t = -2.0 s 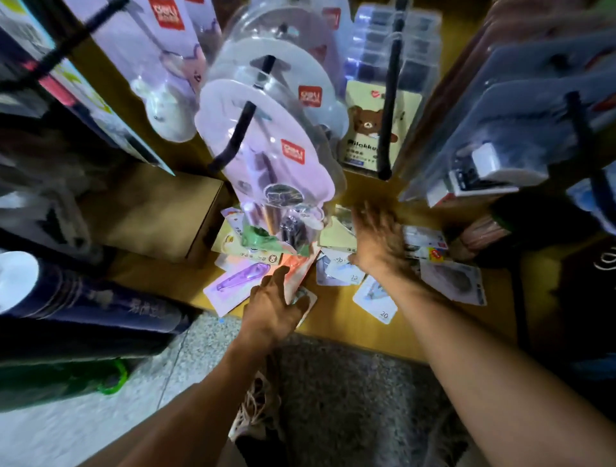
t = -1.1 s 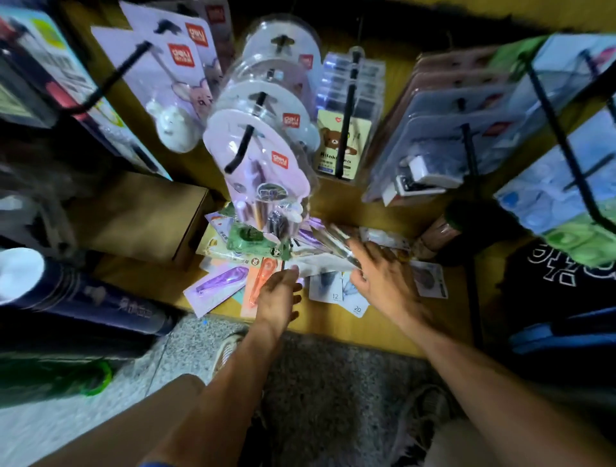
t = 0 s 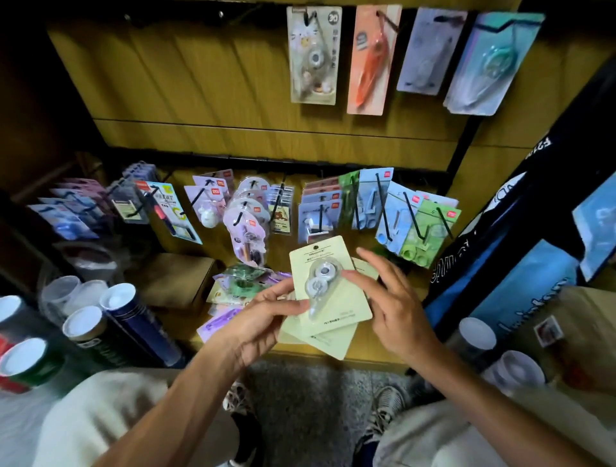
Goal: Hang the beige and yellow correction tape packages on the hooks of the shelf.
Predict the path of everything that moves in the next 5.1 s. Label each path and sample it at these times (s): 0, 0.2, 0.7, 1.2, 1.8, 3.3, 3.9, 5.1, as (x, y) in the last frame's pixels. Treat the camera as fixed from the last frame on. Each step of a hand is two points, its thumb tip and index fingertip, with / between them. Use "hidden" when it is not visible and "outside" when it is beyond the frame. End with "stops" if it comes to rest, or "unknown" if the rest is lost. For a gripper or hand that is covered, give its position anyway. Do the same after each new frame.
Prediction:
pale yellow correction tape package: (329, 282) (340, 277) (368, 226) (312, 152) (212, 59) outside outside hidden
pale yellow correction tape package: (327, 335) (338, 331) (323, 259) (260, 176) (216, 155) (237, 139) (254, 90) (265, 53)
beige cartoon correction tape package: hidden (297, 261) (282, 233) (199, 160) (151, 140) (169, 124) (177, 128) (239, 120)
left hand: (311, 315)/(320, 284) (327, 305)/(325, 268) (310, 261)/(267, 222) (232, 182)/(228, 182) (184, 160)/(179, 158) (191, 141)/(189, 139) (181, 130)/(183, 127) (206, 124)/(215, 127)
right hand: (373, 287)/(348, 268) (370, 271)/(383, 260) (362, 263)/(365, 258) (339, 180)/(335, 182) (262, 100)/(262, 122) (242, 154)/(241, 143) (267, 82)/(276, 62) (258, 136)/(254, 131)

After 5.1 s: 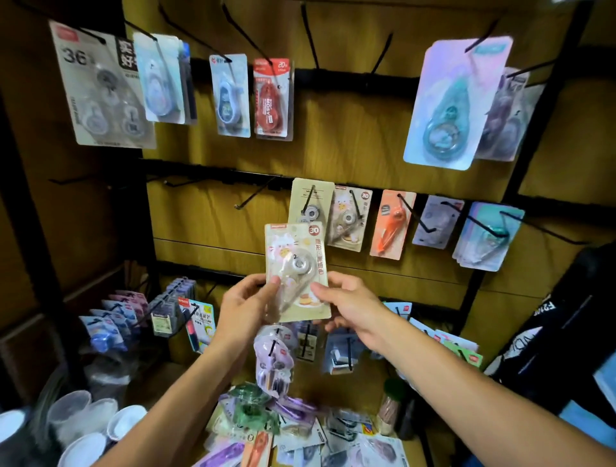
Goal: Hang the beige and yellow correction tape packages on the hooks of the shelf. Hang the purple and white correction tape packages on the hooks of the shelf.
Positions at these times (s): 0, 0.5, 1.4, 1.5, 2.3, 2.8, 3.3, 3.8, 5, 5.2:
beige cartoon correction tape package: (296, 272) (368, 259) (360, 265) (361, 266) (351, 218) stops
left hand: (276, 279)/(280, 280) (304, 319)/(278, 283) (299, 320)/(275, 277) (299, 320)/(275, 278) (291, 297)/(268, 259) (284, 297)/(260, 263) (275, 417)/(239, 392) (270, 466)/(236, 446) (272, 452)/(264, 434) (277, 456)/(273, 441)
right hand: (314, 289)/(310, 283) (390, 275)/(383, 266) (379, 282)/(378, 259) (382, 281)/(379, 259) (354, 238)/(363, 213) (361, 327)/(371, 279) outside outside/(314, 456) (315, 422)/(311, 407) (331, 439)/(318, 410)

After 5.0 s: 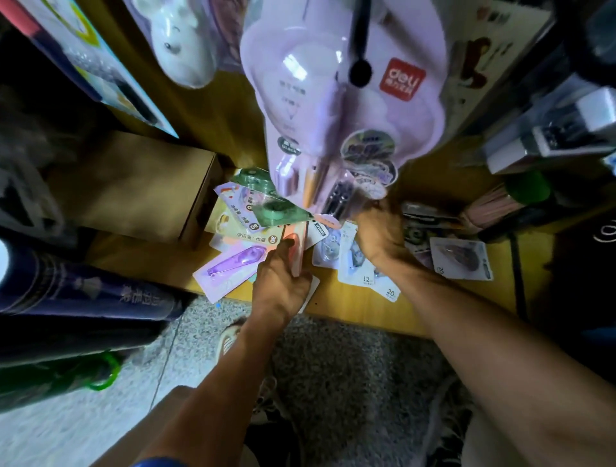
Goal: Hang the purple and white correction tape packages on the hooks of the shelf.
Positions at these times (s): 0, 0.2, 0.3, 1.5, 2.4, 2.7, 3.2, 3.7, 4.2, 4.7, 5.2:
purple correction tape package: hidden (356, 224) (368, 244) outside hidden hidden hidden hidden hidden hidden hidden
left hand: (309, 272)/(295, 244) (318, 279)/(310, 256) (323, 279)/(322, 263) unknown
right hand: (373, 228)/(365, 206) (405, 258)/(385, 218) (428, 269)/(406, 228) unknown

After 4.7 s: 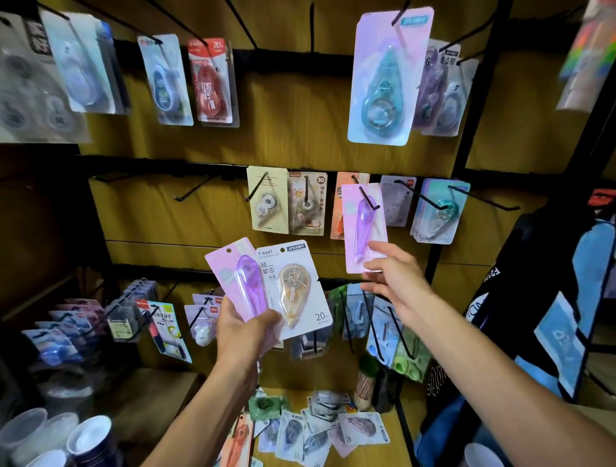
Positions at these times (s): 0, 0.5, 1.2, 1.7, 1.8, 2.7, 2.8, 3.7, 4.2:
purple correction tape package: (365, 227) (348, 206) stops
white package with beige correction tape: (294, 290) (293, 281) (279, 269) (202, 234) (208, 240) (208, 236) (215, 227) (224, 198) (224, 198)
purple correction tape package: (244, 286) (242, 274) (228, 297) (184, 301) (179, 305) (174, 308) (172, 304) (193, 282) (260, 283)
left hand: (277, 313)/(256, 289) (275, 305)/(257, 277) (235, 299)/(231, 289) (177, 303)/(173, 290) (170, 305)/(164, 292) (159, 309)/(155, 296) (157, 306)/(153, 293) (172, 290)/(165, 278) (215, 287)/(205, 277)
right hand: (368, 268)/(365, 245) (337, 255)/(336, 247) (306, 293)/(297, 290) (214, 252)/(215, 248) (217, 255)/(222, 240) (208, 254)/(200, 236) (208, 259)/(206, 229) (198, 277)/(202, 270) (290, 285)/(293, 293)

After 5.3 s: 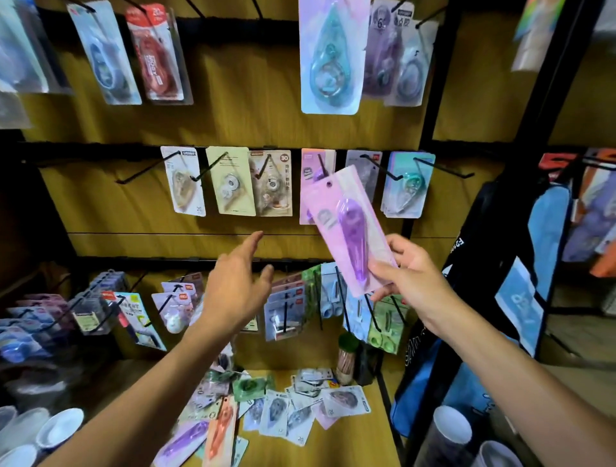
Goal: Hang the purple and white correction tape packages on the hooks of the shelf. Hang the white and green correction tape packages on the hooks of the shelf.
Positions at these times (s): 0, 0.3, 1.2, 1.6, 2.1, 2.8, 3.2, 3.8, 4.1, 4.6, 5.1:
purple correction tape package: (350, 231) (350, 234) (324, 191) stops
lavender-white correction tape package: hidden hidden hidden hidden hidden (307, 378) (300, 383) (304, 383) (284, 396) (281, 387) (282, 389)
blue-white package with green correction tape: hidden hidden hidden hidden hidden hidden (296, 390) (294, 384) (269, 402) (258, 404) (250, 414)
blue-white package with green correction tape: hidden hidden hidden hidden hidden hidden hidden hidden hidden (240, 419) (239, 441)
white correction tape package with black label: hidden hidden hidden hidden (274, 411) (274, 411) (273, 410) (271, 429) (264, 427) (240, 378) (228, 375)
left hand: (274, 267)/(258, 228) (284, 293)/(255, 240) (225, 279)/(195, 235) (223, 306)/(189, 275) (232, 428)/(195, 403) (272, 433)/(253, 410) (269, 424)/(263, 417) (264, 431)/(260, 412) (246, 410)/(263, 417) (250, 402)/(244, 383) (252, 422)/(256, 390)
right hand: (367, 264)/(365, 254) (364, 259)/(369, 235) (313, 216)/(326, 203) (301, 382)/(321, 317) outside/(296, 421) (299, 412)/(304, 366) (303, 405)/(300, 368) (310, 399)/(304, 375) (293, 407)/(284, 379) (290, 385)/(277, 384) (271, 402)/(266, 395)

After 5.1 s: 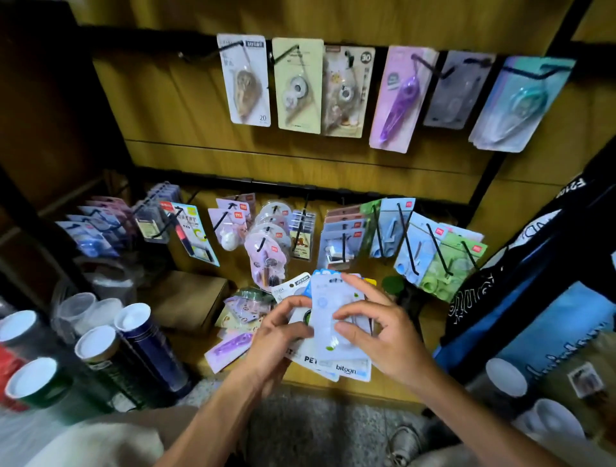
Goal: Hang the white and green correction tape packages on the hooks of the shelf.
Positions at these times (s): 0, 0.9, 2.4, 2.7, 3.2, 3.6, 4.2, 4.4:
lavender-white correction tape package: (340, 315) (445, 174) (458, 93) stops
blue-white package with green correction tape: (313, 332) (403, 161) (366, 153) (306, 160) (127, 105) (106, 72) (116, 71) (154, 69)
blue-white package with green correction tape: (302, 354) (354, 144) (323, 139) (251, 156) (115, 164) (109, 156) stops
white correction tape package with black label: (290, 293) (326, 158) (292, 141) (210, 150) (59, 155) (49, 150) (41, 147) (45, 144)
left hand: (314, 339)/(318, 311) (374, 180)/(397, 152) (340, 162)/(331, 132) (249, 165)/(237, 141) (112, 161)/(93, 141) (97, 158)/(83, 139) (90, 153)/(76, 137) (94, 156)/(80, 137)
right hand: (336, 324)/(330, 317) (490, 167)/(490, 161) (365, 178)/(363, 179) (299, 193)/(299, 185) (164, 137)/(162, 131) (137, 99)/(151, 82) (151, 99)/(134, 82) (166, 106)/(173, 76)

